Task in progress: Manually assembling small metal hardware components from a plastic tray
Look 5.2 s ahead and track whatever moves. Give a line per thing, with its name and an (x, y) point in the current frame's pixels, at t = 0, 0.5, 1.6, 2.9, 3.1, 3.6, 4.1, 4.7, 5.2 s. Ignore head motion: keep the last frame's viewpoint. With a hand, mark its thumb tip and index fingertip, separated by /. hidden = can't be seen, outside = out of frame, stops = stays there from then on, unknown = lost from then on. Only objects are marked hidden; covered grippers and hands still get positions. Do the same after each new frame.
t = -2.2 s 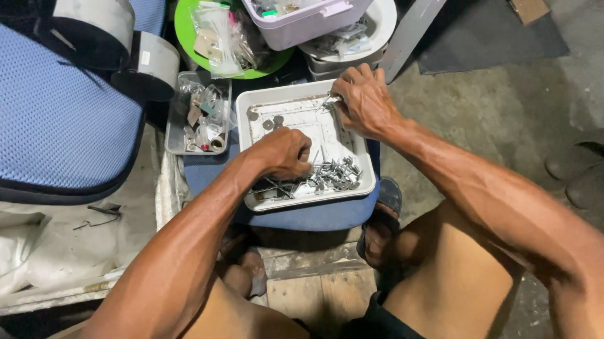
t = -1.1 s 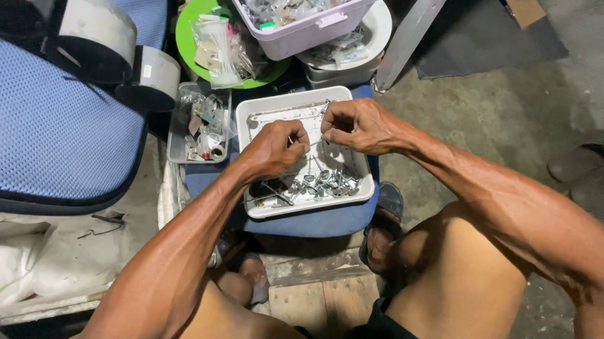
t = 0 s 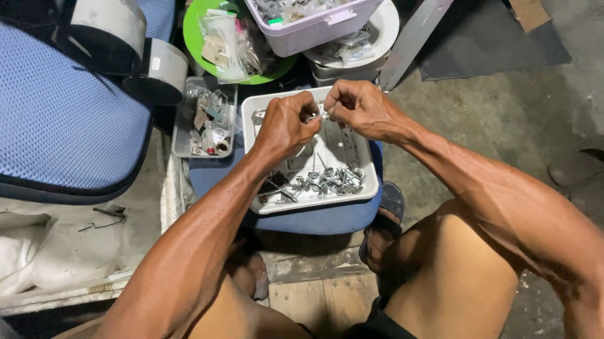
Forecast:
silver roofing nail: (319, 114) (335, 92) hidden hidden hidden hidden hidden hidden hidden
silver roofing nail: (323, 165) (323, 165) (315, 169) (324, 129) (325, 133) (323, 116) (339, 114) hidden hidden
left hand: (324, 119)/(316, 115) (290, 125)/(292, 123) (296, 150)/(296, 145) (311, 137)/(313, 142) (313, 137)/(316, 144) (326, 123)/(320, 114) (287, 128)/(288, 120) (296, 134)/(293, 133) (306, 129)/(308, 119)
right hand: (333, 112)/(329, 111) (341, 89)/(339, 91) (330, 173)/(331, 176) (332, 125)/(328, 119) (329, 131)/(326, 125) (322, 122)/(322, 118) (352, 116)/(352, 114) (325, 160)/(321, 163) (329, 124)/(331, 121)

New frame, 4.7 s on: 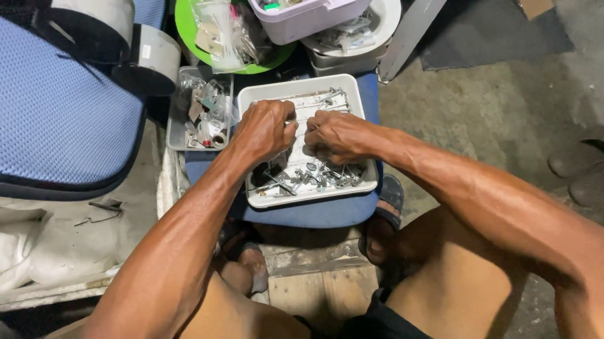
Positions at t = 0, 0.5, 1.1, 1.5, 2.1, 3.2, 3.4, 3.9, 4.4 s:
silver roofing nail: hidden (313, 113) (321, 97) (323, 103) (329, 101) (308, 99) (279, 89) (295, 99) hidden
left hand: (294, 126)/(291, 125) (304, 121)/(307, 110) (314, 102)/(312, 88) (322, 112)/(320, 101) (321, 103)/(332, 99) (295, 114)/(294, 112) (272, 106)/(268, 106) (283, 115)/(276, 112) (313, 154)/(308, 148)
right hand: (324, 153)/(320, 156) (328, 115)/(330, 112) (334, 98)/(335, 101) (338, 100)/(341, 103) (334, 101)/(336, 104) (326, 88)/(324, 93) (333, 87)/(336, 92) (311, 96)/(307, 85) (348, 90)/(351, 84)

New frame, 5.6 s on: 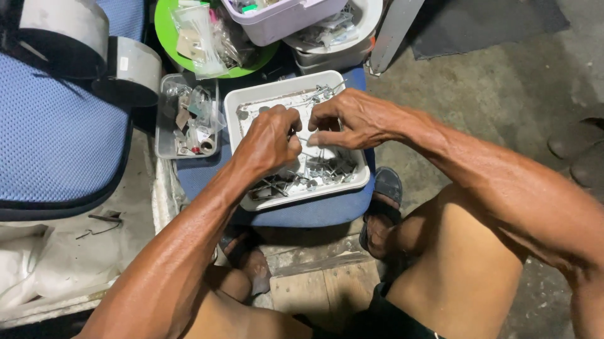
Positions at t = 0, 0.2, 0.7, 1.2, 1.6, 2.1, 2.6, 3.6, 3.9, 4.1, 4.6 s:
silver roofing nail: (303, 139) (302, 133) (298, 108) (293, 110) (286, 109) (226, 95) (271, 113) hidden hidden hidden hidden
silver roofing nail: hidden hidden hidden hidden hidden hidden hidden (305, 139) (297, 128) (297, 135) (293, 115)
left hand: (295, 140)/(294, 133) (292, 133)/(293, 126) (298, 117)/(295, 105) (294, 117)/(298, 109) (288, 116)/(282, 114) (231, 102)/(230, 97) (268, 112)/(267, 110) (289, 141)/(287, 150) (281, 139)/(280, 147) (285, 145)/(287, 150) (287, 128)/(282, 115)
right hand: (314, 140)/(319, 140) (315, 131)/(319, 133) (314, 105)/(318, 105) (297, 115)/(296, 103) (294, 109)/(290, 104) (293, 109)/(292, 108) (281, 116)/(279, 121) (319, 140)/(316, 143) (307, 126)/(304, 120) (301, 132)/(296, 129) (307, 117)/(306, 112)

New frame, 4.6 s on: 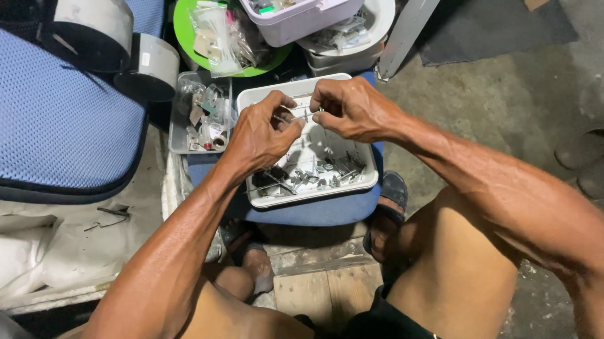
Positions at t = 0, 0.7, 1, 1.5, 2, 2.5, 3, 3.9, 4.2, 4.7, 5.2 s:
silver roofing nail: (306, 115) (321, 110) (331, 94) hidden hidden hidden hidden hidden hidden hidden hidden
silver roofing nail: hidden hidden hidden hidden (320, 158) (307, 112) (305, 114) (331, 98) (336, 99) hidden hidden
left hand: (300, 128)/(295, 115) (285, 114)/(289, 114) (287, 103)/(288, 103) (292, 125)/(291, 119) (298, 136)/(303, 133) (304, 136)/(302, 127) (295, 128)/(296, 130) (299, 115)/(288, 123) (285, 119)/(283, 105) (289, 132)/(283, 128) (303, 118)/(308, 121)
right hand: (319, 118)/(319, 113) (335, 107)/(333, 105) (337, 97)/(337, 86) (326, 160)/(330, 160) (326, 151)/(333, 157) (310, 112)/(314, 115) (313, 111)/(309, 105) (340, 92)/(342, 95) (349, 100)/(346, 96) (326, 162)/(326, 159) (321, 108)/(319, 113)

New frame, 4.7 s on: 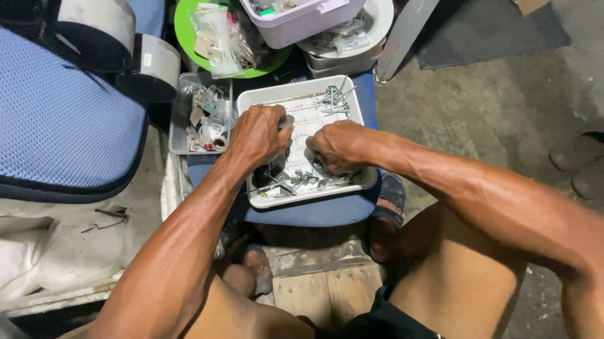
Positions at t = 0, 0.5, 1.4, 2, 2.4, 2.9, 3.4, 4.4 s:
silver roofing nail: hidden (316, 105) (312, 106) (314, 110) (331, 111) hidden hidden hidden
left hand: (288, 131)/(282, 127) (303, 117)/(308, 120) (307, 103)/(308, 106) (300, 114)/(295, 118) (283, 123)/(280, 120) (289, 132)/(288, 133) (308, 128)/(305, 121) (292, 116)/(289, 120)
right hand: (326, 161)/(326, 157) (321, 106)/(319, 111) (322, 108)/(321, 105) (321, 115)/(321, 114) (343, 116)/(336, 116) (345, 161)/(333, 158) (321, 118)/(323, 117) (320, 121)/(316, 115)

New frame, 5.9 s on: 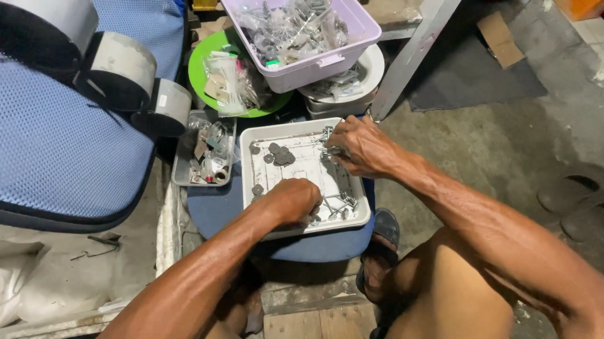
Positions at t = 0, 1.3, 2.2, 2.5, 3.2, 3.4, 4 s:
silver roofing nail: hidden (320, 158) (262, 146) (294, 158) (332, 152) hidden hidden
silver roofing nail: hidden hidden hidden hidden hidden (325, 188) (305, 153)
left hand: (304, 223)/(307, 220) (317, 161)/(315, 158) (263, 143)/(258, 143) (289, 156)/(283, 154) (315, 219)/(310, 222) (321, 182)/(323, 189) (307, 159)/(300, 151)
right hand: (335, 159)/(332, 151) (322, 159)/(325, 169) (300, 161)/(296, 148) (299, 156)/(295, 158) (338, 159)/(337, 154) (330, 161)/(326, 165) (325, 151)/(332, 156)

